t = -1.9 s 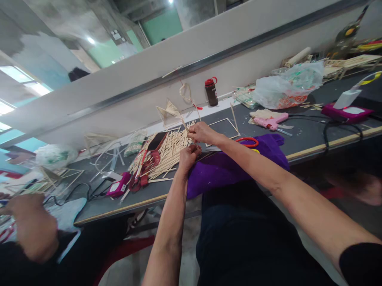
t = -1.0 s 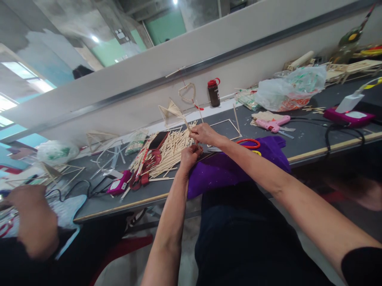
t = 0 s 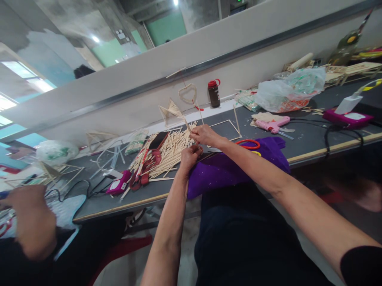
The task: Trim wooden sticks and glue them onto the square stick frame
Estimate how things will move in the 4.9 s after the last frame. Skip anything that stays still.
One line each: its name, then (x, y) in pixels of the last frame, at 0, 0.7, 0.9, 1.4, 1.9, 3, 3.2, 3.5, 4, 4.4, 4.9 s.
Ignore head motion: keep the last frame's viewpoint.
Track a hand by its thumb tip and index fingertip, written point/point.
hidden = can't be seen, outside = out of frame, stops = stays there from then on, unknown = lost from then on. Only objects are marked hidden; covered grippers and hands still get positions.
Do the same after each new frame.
thin wooden stick: (191, 133) (191, 134) (191, 134) (191, 134) (191, 133) (192, 134) (191, 134) (191, 134) (193, 135) (199, 175) (195, 198)
thin wooden stick: (192, 133) (192, 134) (192, 134) (192, 134) (192, 133) (193, 134) (193, 134) (193, 134) (194, 135) (201, 175) (197, 197)
left hand: (202, 151)/(203, 150) (202, 151)/(203, 150) (202, 151)/(203, 149) (202, 151)/(203, 150) (201, 151)/(203, 150) (201, 151)/(203, 150) (201, 151)/(202, 150) (201, 151)/(203, 150) (201, 150)/(202, 150) (208, 197)/(212, 197) (189, 187)/(191, 181)
right hand: (192, 135)/(195, 141) (192, 135)/(194, 141) (191, 136)/(195, 141) (191, 136)/(195, 141) (192, 135)/(195, 141) (191, 136)/(195, 141) (191, 136)/(195, 142) (191, 136)/(195, 142) (191, 136)/(196, 141) (194, 175)/(200, 181) (191, 197)/(200, 203)

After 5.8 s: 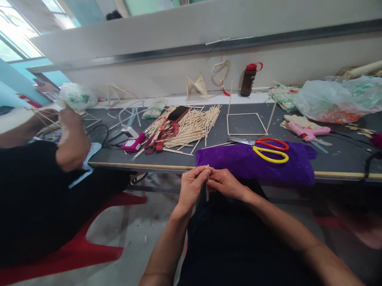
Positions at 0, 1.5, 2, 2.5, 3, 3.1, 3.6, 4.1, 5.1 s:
scissors with red and yellow handles: (260, 147) (265, 146) (265, 157) (253, 176) (247, 183) (247, 183) (243, 186) (241, 191) (252, 186)
thin wooden stick: (207, 184) (227, 157) (219, 163) (218, 160) hidden hidden hidden hidden (211, 158)
thin wooden stick: (208, 184) (228, 156) (219, 163) (220, 159) (222, 166) (223, 166) (221, 170) (226, 174) (213, 186)
left hand: (209, 170)/(213, 169) (227, 132)/(228, 134) (224, 141)/(226, 143) (218, 163)/(223, 161) (221, 169)/(226, 167) (221, 170)/(226, 168) (219, 174)/(224, 172) (222, 178)/(228, 176) (212, 128)/(216, 126)
right hand: (205, 181)/(211, 191) (273, 148)/(267, 132) (261, 172)/(261, 141) (253, 194)/(245, 167) (246, 200)/(241, 170) (246, 202)/(241, 171) (241, 207)/(238, 174) (239, 200)/(233, 175) (253, 194)/(242, 176)

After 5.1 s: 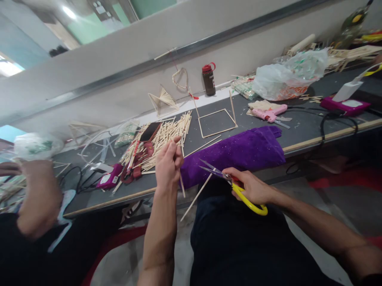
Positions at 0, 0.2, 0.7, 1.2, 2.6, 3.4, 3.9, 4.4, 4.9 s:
scissors with red and yellow handles: (234, 184) (236, 182) (242, 182) (242, 181) (233, 189) (231, 200) (231, 202) stops
thin wooden stick: (180, 173) (195, 156) (213, 147) (211, 154) stops
thin wooden stick: (196, 197) (199, 196) (204, 194) (205, 192) (211, 183) (210, 195) (212, 196) stops
left hand: (176, 142)/(180, 139) (198, 134)/(200, 129) (223, 138)/(226, 131) (217, 138)/(222, 130) (214, 185)/(212, 185) (209, 198)/(214, 201) (210, 199)/(216, 202) (212, 201)/(216, 203) (212, 202)/(215, 202)
right hand: (236, 191)/(222, 177) (237, 192)/(224, 177) (243, 191)/(231, 175) (242, 191)/(231, 174) (235, 197)/(221, 179) (230, 220)/(217, 186) (233, 210)/(217, 193) (233, 206)/(218, 193) (229, 224)/(217, 191)

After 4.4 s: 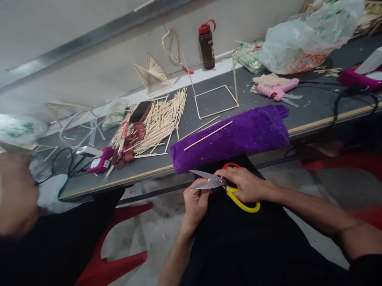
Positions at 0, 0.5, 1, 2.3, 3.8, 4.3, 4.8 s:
thin wooden stick: (208, 181) (208, 182) (209, 184) (208, 185) (211, 191) (210, 189) (208, 190)
left hand: (208, 185)/(213, 187) (208, 186)/(211, 186) (207, 188)/(213, 188) (208, 189)/(209, 190) (209, 195)/(213, 201) (211, 194)/(211, 195) (208, 194)/(212, 197)
right hand: (229, 189)/(215, 176) (225, 206)/(213, 175) (226, 209)/(214, 177) (222, 200)/(223, 177) (231, 196)/(227, 188) (231, 195)/(227, 185) (223, 209)/(224, 184)

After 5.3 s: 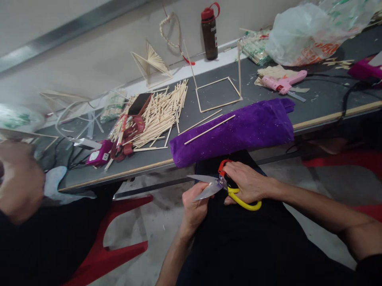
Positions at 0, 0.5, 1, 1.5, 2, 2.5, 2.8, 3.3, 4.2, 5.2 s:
left hand: (211, 189)/(215, 194) (210, 191)/(214, 195) (210, 190)/(214, 194) (210, 188)/(213, 190) (212, 189)/(214, 195) (210, 189)/(214, 194) (211, 187)/(212, 189) (213, 187)/(215, 198) (211, 188)/(211, 188) (212, 189)/(215, 204)
right hand: (226, 205)/(224, 178) (229, 193)/(227, 183) (231, 192)/(227, 183) (225, 205)/(225, 180) (225, 206)/(224, 181) (232, 192)/(227, 182) (227, 192)/(227, 180) (226, 205)/(224, 179) (228, 191)/(227, 180) (227, 207)/(225, 180)

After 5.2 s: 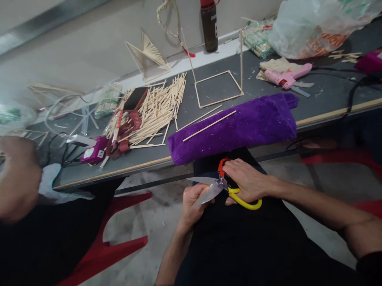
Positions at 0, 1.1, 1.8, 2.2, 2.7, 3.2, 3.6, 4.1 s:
scissors with red and yellow handles: (227, 184) (223, 177) (222, 171) (215, 149) (207, 134) (206, 130) (232, 126) (228, 149)
thin wooden stick: (211, 186) (204, 175) (200, 169) (188, 153) (183, 161) (186, 160) (180, 174) (188, 109)
left hand: (212, 187)/(214, 202) (204, 179)/(206, 178) (200, 176)/(204, 175) (190, 148)/(194, 155) (187, 127)/(190, 132) (184, 126)/(190, 138) (180, 145)/(183, 141) (196, 107)/(198, 112)
right hand: (226, 205)/(225, 178) (220, 196)/(225, 172) (219, 191)/(223, 166) (216, 163)/(218, 150) (206, 141)/(210, 143) (208, 141)/(212, 139) (238, 125)/(234, 119) (238, 143)/(231, 142)

